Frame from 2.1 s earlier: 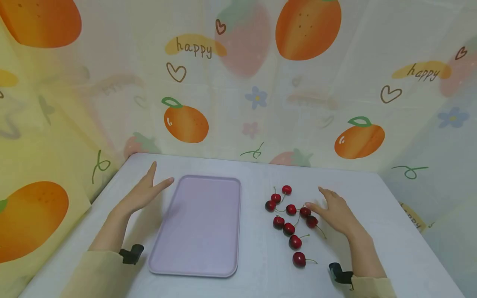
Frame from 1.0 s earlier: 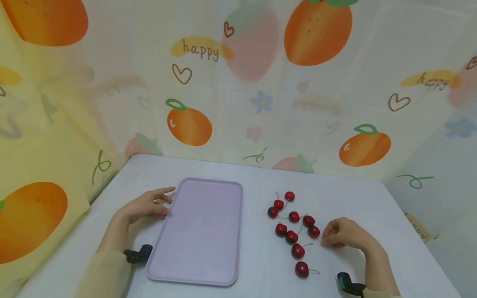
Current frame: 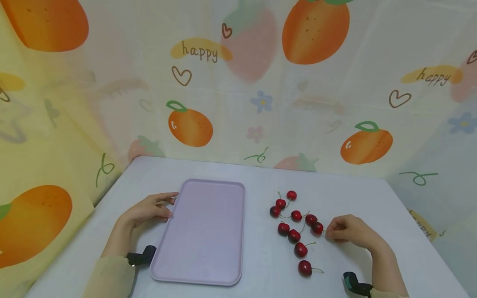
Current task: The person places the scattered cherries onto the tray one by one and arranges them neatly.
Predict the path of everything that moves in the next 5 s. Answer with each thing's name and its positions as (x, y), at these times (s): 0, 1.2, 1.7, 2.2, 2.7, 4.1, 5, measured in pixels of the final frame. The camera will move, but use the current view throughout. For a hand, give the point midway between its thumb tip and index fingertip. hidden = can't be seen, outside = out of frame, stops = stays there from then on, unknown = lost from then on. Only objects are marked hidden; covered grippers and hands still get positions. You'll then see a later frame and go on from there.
red cherry with stem: (317, 228) (277, 195) (253, 192) (224, 193) (199, 190) (191, 190) (192, 190)
right hand: (322, 234) (284, 201) (259, 196) (230, 196) (205, 193) (197, 191) (196, 191)

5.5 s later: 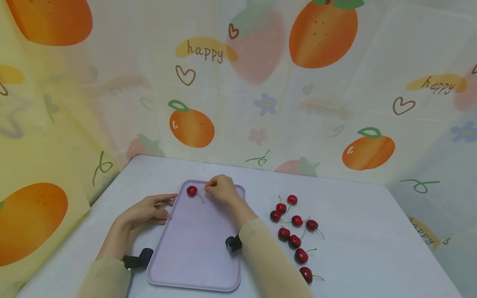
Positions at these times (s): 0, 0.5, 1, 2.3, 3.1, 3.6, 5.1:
right hand: (201, 188) (211, 179) (237, 168) (311, 197) (318, 225) (315, 231) (315, 230)

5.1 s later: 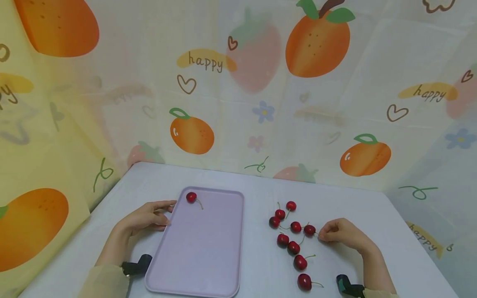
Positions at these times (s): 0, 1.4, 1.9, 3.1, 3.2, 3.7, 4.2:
red cherry with stem: (309, 231) (303, 209) (290, 201) (254, 196) (250, 195) (231, 198) (212, 200)
right hand: (314, 235) (308, 213) (296, 206) (259, 199) (256, 199) (236, 201) (219, 203)

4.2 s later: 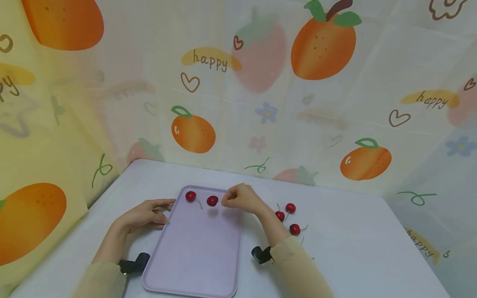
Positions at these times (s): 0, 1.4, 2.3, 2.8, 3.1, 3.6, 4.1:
red cherry with stem: (212, 200) (185, 206) stops
right hand: (219, 203) (192, 209) (190, 211) (190, 211) (190, 211) (194, 204) (212, 193)

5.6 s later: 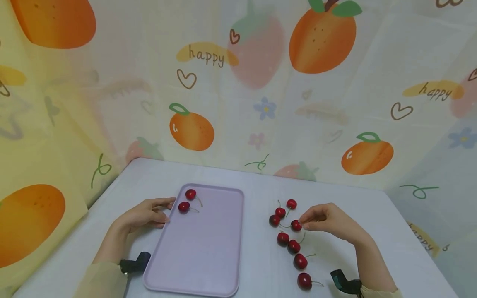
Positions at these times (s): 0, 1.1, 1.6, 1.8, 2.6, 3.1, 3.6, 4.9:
red cherry with stem: (304, 281) (304, 281) (304, 281) (304, 281) (304, 281) (305, 280) (305, 280) (280, 250)
right hand: (297, 224) (312, 271) (312, 275) (313, 276) (312, 280) (311, 280) (310, 278) (286, 249)

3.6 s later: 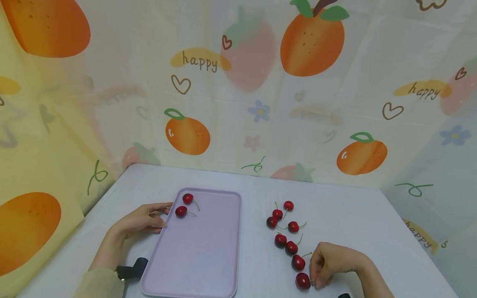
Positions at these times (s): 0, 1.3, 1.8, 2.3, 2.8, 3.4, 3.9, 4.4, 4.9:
red cherry with stem: (303, 281) (277, 251) (258, 232) (237, 220) (217, 211) (196, 205) (183, 206) (178, 214) (176, 219)
right hand: (308, 279) (283, 250) (264, 233) (244, 223) (224, 215) (203, 208) (189, 210) (185, 216) (182, 221)

